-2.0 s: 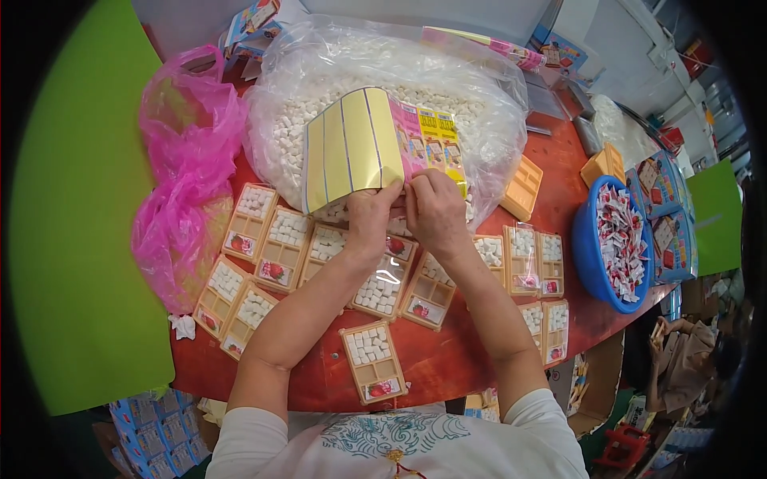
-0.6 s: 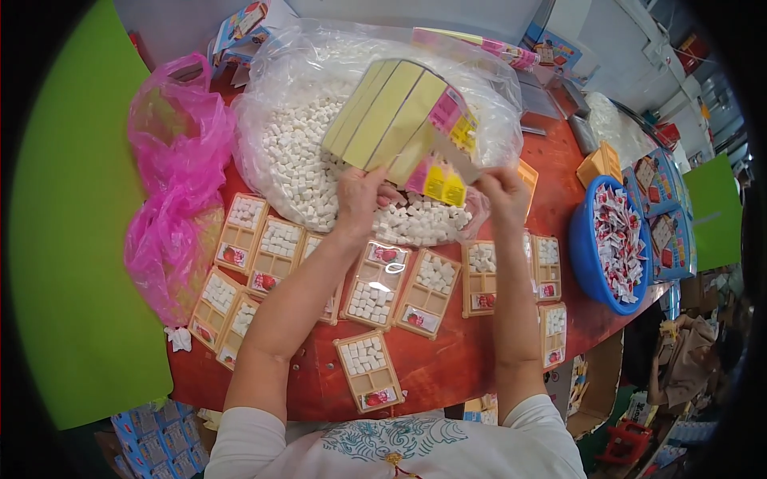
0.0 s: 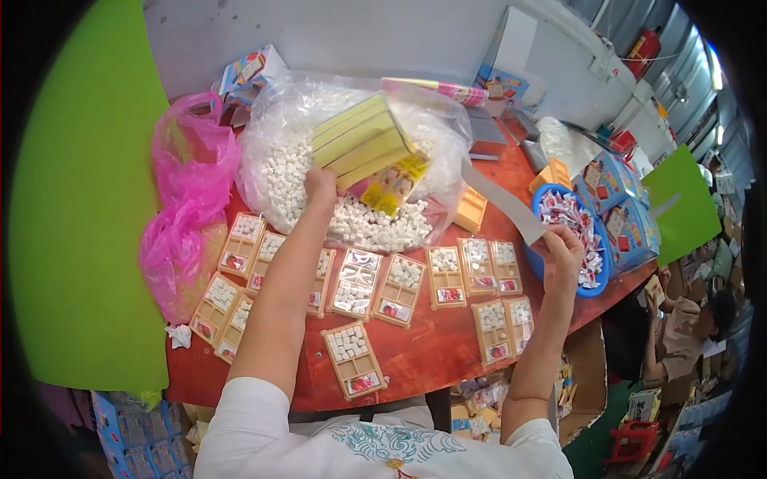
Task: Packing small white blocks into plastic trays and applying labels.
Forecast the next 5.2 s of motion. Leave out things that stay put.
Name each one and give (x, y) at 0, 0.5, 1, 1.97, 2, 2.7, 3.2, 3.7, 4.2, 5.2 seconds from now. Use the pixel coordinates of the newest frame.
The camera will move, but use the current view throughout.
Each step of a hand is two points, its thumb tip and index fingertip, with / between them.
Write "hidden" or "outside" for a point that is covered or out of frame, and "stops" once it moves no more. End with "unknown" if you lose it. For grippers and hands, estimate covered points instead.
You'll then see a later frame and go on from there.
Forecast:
yellow label backing sheet: (369, 150) (364, 209) stops
pink label strip: (503, 201) (435, 283) (348, 357) (353, 379) (353, 377) (352, 367) (352, 365) (354, 367) (372, 365) (384, 376)
plastic tray of white blocks: (354, 359) (354, 359) (354, 359) (354, 359) (354, 359) (354, 359) (354, 359) (354, 359) (360, 360) (381, 365)
left hand: (330, 174)/(337, 172) (416, 308)/(430, 246) (331, 347)/(336, 315) (318, 378)/(317, 378) (318, 376)/(316, 376) (321, 370)/(317, 373) (373, 394)/(363, 358) (375, 402)/(367, 366) (377, 400)/(372, 367) (383, 407)/(390, 376)
right hand: (546, 231)/(541, 230) (461, 284)/(452, 280) (375, 345)/(375, 326) (382, 367)/(390, 365) (381, 365)/(390, 362) (375, 349)/(383, 347) (375, 349)/(381, 346) (365, 334)/(371, 321) (365, 324)/(378, 320) (400, 368)/(397, 324)

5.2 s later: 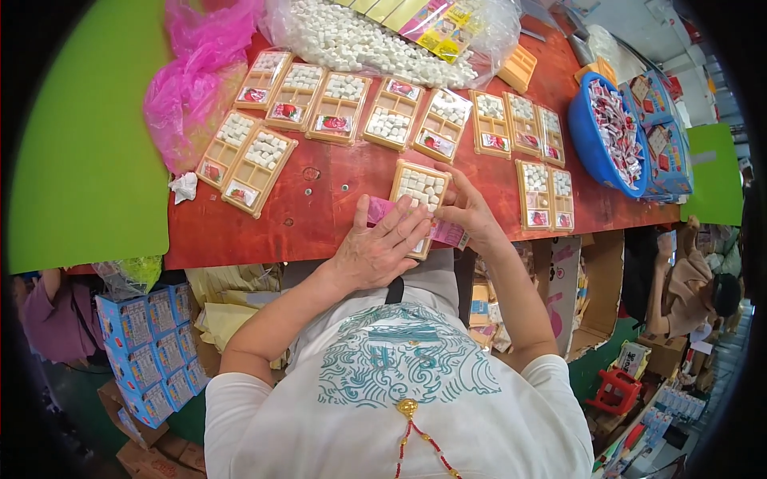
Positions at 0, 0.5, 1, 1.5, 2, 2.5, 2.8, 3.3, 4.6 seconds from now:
pink label strip: (417, 223) (411, 212) (397, 211) (404, 221) (409, 237) (415, 253) (418, 257) (418, 233) (405, 241)
plastic tray of white blocks: (415, 207) (420, 203) (402, 198) (423, 211) (419, 223) (428, 235) (433, 238) (431, 217) (384, 219)
left hand: (411, 263)/(425, 221) (396, 223)/(399, 199) (376, 211)/(383, 196) (389, 226)/(397, 210) (382, 216)/(402, 206) (406, 231)/(429, 226) (411, 235)/(429, 226) (385, 212)/(397, 214) (367, 225)/(376, 202)
right hand: (436, 213)/(435, 165) (439, 209)/(450, 164) (435, 220)/(438, 180) (423, 229)/(413, 203) (427, 243)/(414, 212) (436, 250)/(416, 201) (438, 252)/(416, 208) (435, 229)/(426, 208) (440, 230)/(434, 227)

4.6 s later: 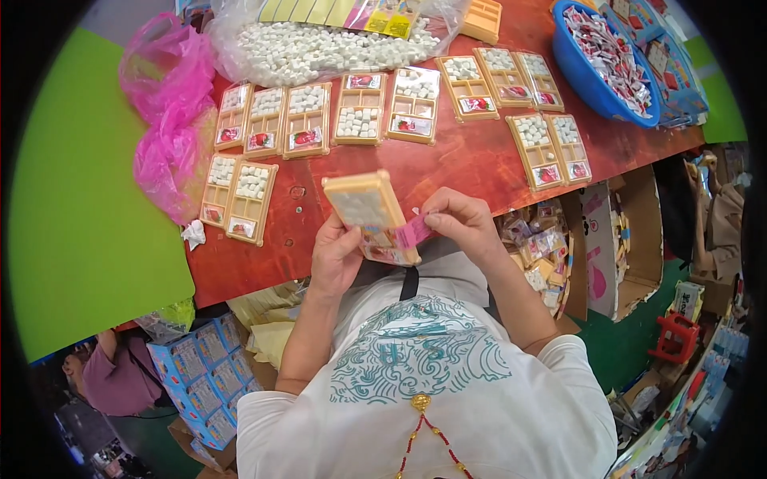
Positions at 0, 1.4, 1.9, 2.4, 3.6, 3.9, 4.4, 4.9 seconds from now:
pink label strip: (398, 236) (403, 283) (395, 279) (394, 246) (404, 259) (508, 248) hidden hidden
plastic tray of white blocks: (372, 219) (374, 293) (374, 286) (379, 235) (392, 244) (512, 235) hidden hidden
plastic tray of white blocks: (536, 151) (536, 151) (536, 151) (536, 151) (536, 151) (536, 151) (536, 151) (519, 156)
plastic tray of white blocks: (569, 147) (569, 147) (569, 147) (569, 147) (569, 147) (569, 147) (569, 147) (553, 148)
left hand: (355, 229)/(361, 203) (398, 282)/(386, 278) (369, 247)/(380, 234) (352, 234)/(374, 215) (387, 236)/(393, 216) (435, 237)/(442, 223) (528, 208)/(542, 161) (527, 209)/(538, 173)
right hand: (431, 217)/(425, 215) (401, 275)/(402, 268) (396, 268)/(393, 243) (399, 238)/(403, 229) (401, 265)/(409, 252) (508, 251)/(513, 229) (571, 249)/(584, 244) (549, 159)/(563, 143)

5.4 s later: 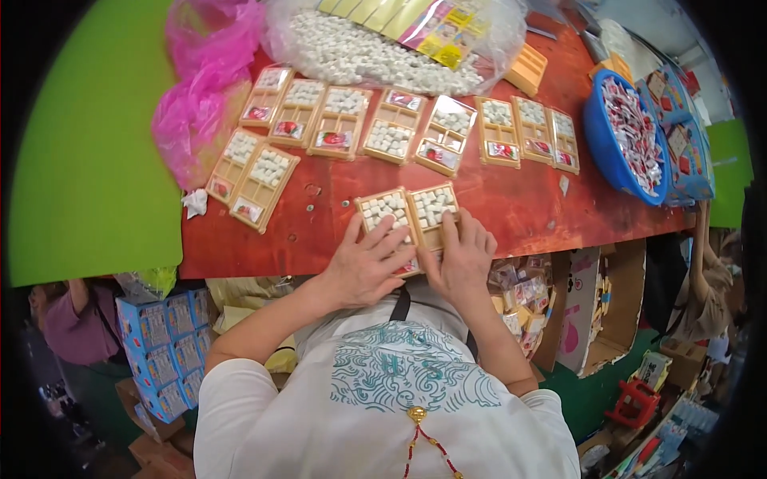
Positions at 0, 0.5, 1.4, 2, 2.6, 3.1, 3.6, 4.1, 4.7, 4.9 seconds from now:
yellow label backing sheet: (401, 19) (401, 19) (401, 19) (401, 19) (401, 19) (391, 15) (385, 21) (389, 19) (376, 29) (376, 29)
plastic tray of white blocks: (389, 231) (344, 224) stops
plastic tray of white blocks: (437, 223) (399, 225) (403, 206) (405, 215) stops
pink label strip: (423, 25) (423, 25) (423, 25) (423, 25) (423, 25) (423, 24) (419, 25) (440, 15) (531, 66) (434, 133)
left hand: (398, 282)/(412, 250) (361, 253)/(361, 216) (344, 252)/(340, 222) (345, 257)/(342, 226) (375, 92)/(386, 87) (400, 49)/(411, 54) (403, 51)/(413, 57) (386, 46)/(396, 50) (378, 47)/(344, 21) (407, 159)/(401, 97)
right hand: (429, 248)/(452, 214) (402, 243)/(409, 205) (377, 230)/(366, 202) (368, 202)/(360, 185) (429, 59)/(430, 51) (420, 59)/(423, 51) (413, 55)/(417, 53) (473, 24)/(466, 25) (577, 76)/(564, 67) (471, 126)/(456, 119)

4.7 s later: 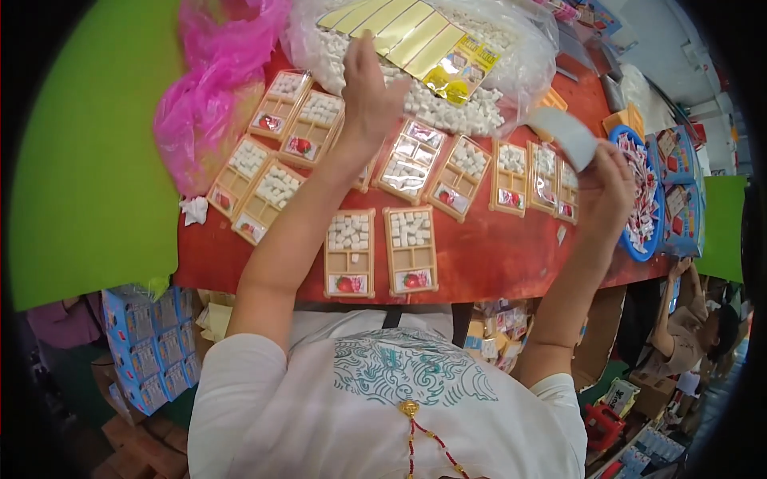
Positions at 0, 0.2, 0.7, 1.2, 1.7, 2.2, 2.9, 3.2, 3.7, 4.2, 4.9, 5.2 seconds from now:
plastic tray of white blocks: (411, 250) (411, 250) (411, 250) (411, 250) (411, 250) (411, 250) (411, 250) (411, 250) (411, 250) (417, 278) (422, 271) (451, 266)
pink label strip: (561, 132) (462, 203) (332, 253) (323, 307) (341, 271) (344, 265) (332, 266) (338, 266) (340, 270) stops
left hand: (408, 78)/(375, 40) (425, 214)/(433, 155) (312, 242)/(341, 227) (303, 295)/(315, 285) (314, 269)/(308, 266) (320, 262)/(312, 265) (371, 299)/(361, 257) (372, 300)/(360, 259) (370, 302)/(359, 264) (368, 302)/(359, 263) stops
right hand: (602, 151)/(592, 139) (497, 200)/(484, 190) (389, 248)/(389, 228) (373, 305)/(379, 300) (382, 261)/(389, 258) (381, 253)/(389, 250) (379, 252)/(387, 249) (377, 233)/(387, 227) (365, 215)/(373, 209) (409, 252)/(400, 229) (398, 287)/(406, 241) (426, 282)/(434, 235)

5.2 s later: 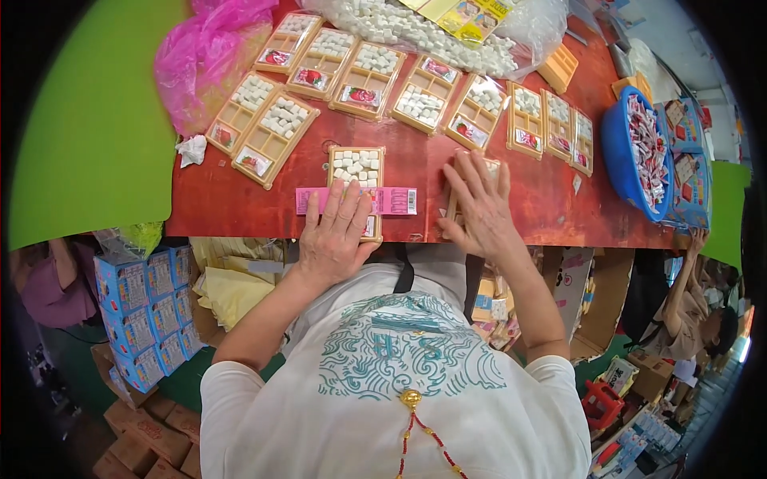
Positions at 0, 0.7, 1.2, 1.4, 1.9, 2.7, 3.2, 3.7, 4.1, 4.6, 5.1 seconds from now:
plastic tray of white blocks: (355, 193) (357, 192) (359, 197) (363, 196) (369, 195) (357, 205) (346, 233) (328, 237) (321, 232) (325, 235) (335, 232)
pink label strip: (356, 201) (350, 198) (370, 207) (369, 207) (378, 216) (373, 222) (374, 261) (349, 252) (338, 250) (336, 253) (341, 242)
left hand: (374, 243)/(367, 195) (378, 245)/(373, 207) (380, 249)/(379, 210) (381, 256)/(379, 213) (351, 209)/(345, 170) (336, 214)/(341, 171) (327, 221)/(350, 203) (283, 200)/(354, 188) (281, 195)/(354, 164) (294, 200)/(356, 160) (313, 184)/(364, 160)
right hand: (443, 220)/(452, 169) (371, 161)/(380, 141) (380, 171)/(371, 146) (388, 179)/(376, 151) (395, 181)/(393, 146) (416, 212)/(412, 207) (372, 239)/(371, 228) (355, 249)/(356, 237) (348, 247)/(352, 234) (348, 239)/(361, 211) (349, 227)/(365, 211)

